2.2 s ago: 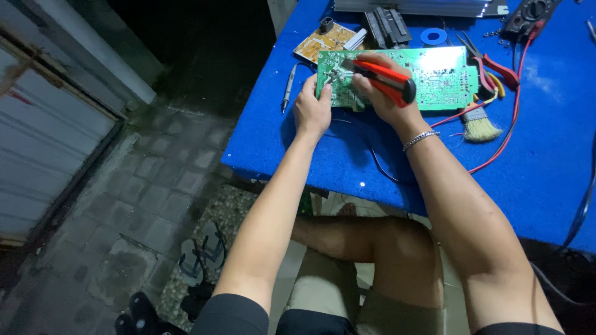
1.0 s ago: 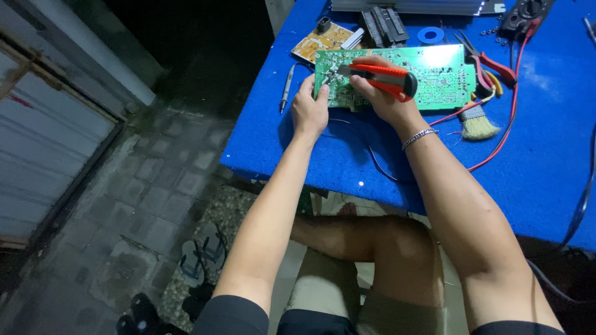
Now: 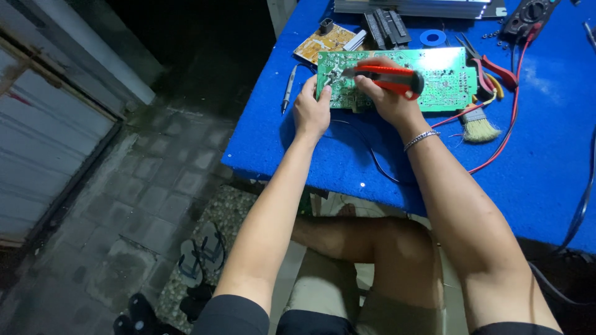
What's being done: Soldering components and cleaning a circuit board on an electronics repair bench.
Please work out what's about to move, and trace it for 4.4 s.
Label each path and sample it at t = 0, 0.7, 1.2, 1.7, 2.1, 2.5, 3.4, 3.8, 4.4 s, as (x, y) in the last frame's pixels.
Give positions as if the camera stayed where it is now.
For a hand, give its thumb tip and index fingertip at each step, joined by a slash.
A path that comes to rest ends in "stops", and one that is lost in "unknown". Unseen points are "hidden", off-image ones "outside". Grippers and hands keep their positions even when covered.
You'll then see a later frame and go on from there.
right hand: (357, 80)/(359, 64) (361, 79)/(361, 65) (360, 78)/(362, 63) (356, 79)/(359, 68) (357, 79)/(360, 67) (352, 83)/(352, 75) (355, 74)/(359, 67) (353, 75)/(359, 72) (353, 77)/(357, 72)

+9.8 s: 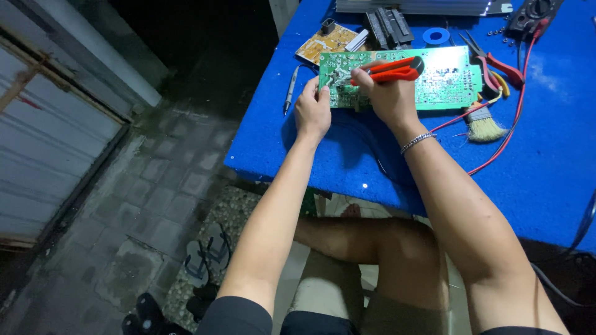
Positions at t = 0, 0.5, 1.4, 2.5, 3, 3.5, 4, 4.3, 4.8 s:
red and black utility knife: (391, 71) (393, 70) (390, 75) (396, 73) (402, 68) (399, 71) (403, 66) (396, 73) (395, 74)
right hand: (353, 71)/(358, 71) (355, 69)/(361, 67) (355, 74)/(363, 63) (363, 71)/(369, 61) (364, 72)/(369, 69) (363, 73)/(368, 65) (364, 67)/(369, 70) (364, 70)/(371, 58) (360, 71)/(369, 63)

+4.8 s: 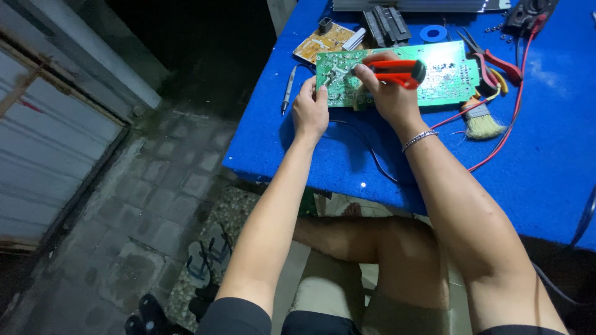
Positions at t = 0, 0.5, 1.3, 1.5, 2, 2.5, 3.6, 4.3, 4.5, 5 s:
right hand: (357, 69)/(365, 61) (363, 63)/(367, 52) (363, 66)/(364, 60) (364, 64)/(366, 54) (363, 65)/(364, 57) (362, 65)/(367, 50) (370, 66)/(367, 62) (365, 67)/(365, 58) (370, 67)/(369, 56) (369, 65)/(371, 48)

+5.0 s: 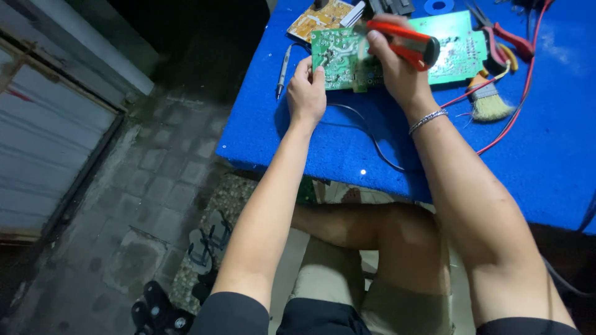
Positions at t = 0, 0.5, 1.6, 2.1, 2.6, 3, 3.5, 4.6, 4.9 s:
red and black utility knife: (403, 42) (402, 40) (401, 42) (396, 44) (428, 16) (411, 30) (397, 36) (420, 11) (395, 33)
right hand: (372, 37)/(373, 18) (369, 35)/(371, 25) (364, 39)/(365, 34) (358, 45)/(368, 15) (382, 23)/(398, 19) (371, 32)/(390, 13) (365, 40)/(376, 14) (380, 17)/(388, 34) (349, 46)/(370, 33)

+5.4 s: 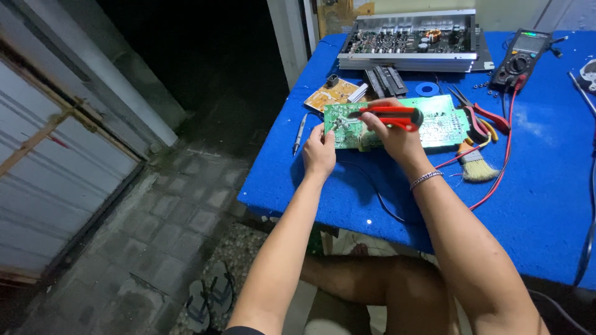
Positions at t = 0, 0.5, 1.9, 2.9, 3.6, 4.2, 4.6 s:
red and black utility knife: (391, 116) (388, 117) (388, 107) (374, 122) (372, 124) (380, 117) (358, 138)
right hand: (361, 115)/(369, 104) (363, 116)/(367, 104) (374, 105)/(379, 94) (357, 121)/(359, 113) (357, 123)/(361, 109) (366, 114)/(368, 101) (347, 136)/(342, 120)

